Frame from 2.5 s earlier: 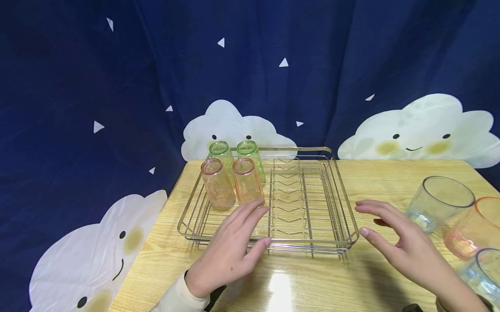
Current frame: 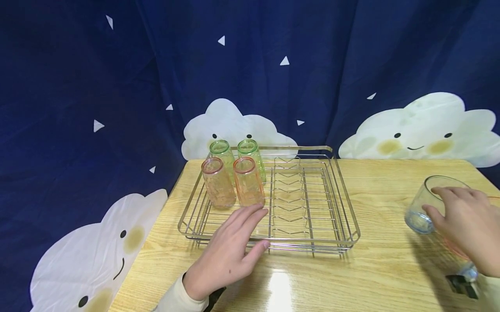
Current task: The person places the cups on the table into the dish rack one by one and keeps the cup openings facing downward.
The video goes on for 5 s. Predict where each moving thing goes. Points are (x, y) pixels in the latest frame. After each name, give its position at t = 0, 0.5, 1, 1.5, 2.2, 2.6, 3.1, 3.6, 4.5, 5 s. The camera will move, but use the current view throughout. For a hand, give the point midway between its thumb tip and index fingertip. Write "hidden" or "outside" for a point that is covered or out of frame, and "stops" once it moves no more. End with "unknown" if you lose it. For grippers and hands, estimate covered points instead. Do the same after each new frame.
clear blue-gray cup: (434, 203) (434, 203) (433, 205) (432, 206) (432, 206) (431, 198) (422, 192) (413, 188) (389, 190) (370, 194)
right hand: (434, 198) (432, 199) (434, 197) (426, 198) (426, 202) (429, 194) (429, 185) (425, 187) (414, 190) (406, 196)

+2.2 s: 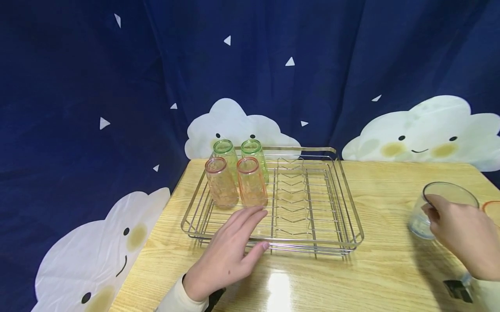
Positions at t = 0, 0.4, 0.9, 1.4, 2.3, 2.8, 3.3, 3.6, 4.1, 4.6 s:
clear blue-gray cup: (437, 209) (437, 201) (428, 194) (420, 190) (395, 192) (376, 196) (358, 202) (343, 209) (324, 216) (315, 219)
right hand: (431, 205) (433, 197) (434, 188) (430, 190) (420, 192) (411, 199) (394, 207) (378, 210) (361, 214) (353, 217)

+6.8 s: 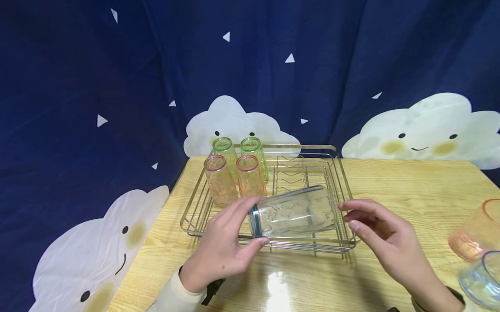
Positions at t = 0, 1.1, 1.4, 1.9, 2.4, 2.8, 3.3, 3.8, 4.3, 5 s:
clear blue-gray cup: (293, 212) (251, 195) (237, 196) (229, 196) (217, 201) (214, 203) (215, 204) stops
left hand: (267, 218) (231, 199) (221, 196) (211, 194) stops
right hand: (349, 215) (362, 216) (365, 216) (367, 216) (368, 216) (368, 214) (369, 217) (367, 219) (365, 221) (370, 220)

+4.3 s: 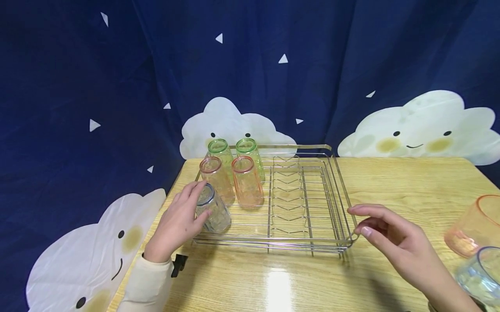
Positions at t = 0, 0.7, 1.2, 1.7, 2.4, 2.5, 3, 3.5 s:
left hand: (210, 195) (206, 195) (204, 189) (218, 193) (225, 198) stops
right hand: (359, 220) (364, 219) (365, 220) (372, 219) (382, 219) (383, 219) (401, 210) (425, 201)

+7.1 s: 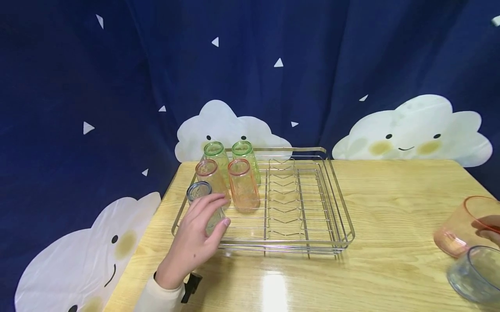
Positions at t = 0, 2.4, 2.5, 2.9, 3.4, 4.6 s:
clear orange cup: (469, 226) hidden hidden hidden (426, 192) (382, 192)

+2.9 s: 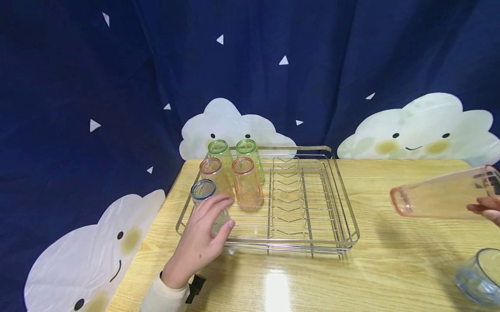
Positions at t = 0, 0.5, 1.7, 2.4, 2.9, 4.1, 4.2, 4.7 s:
clear orange cup: hidden (434, 193) (388, 192) (364, 194) (350, 193) (321, 200) (316, 200) (308, 201)
left hand: (235, 211) (237, 212) (242, 212) (248, 212) (247, 210) (252, 210) (252, 210) (256, 211)

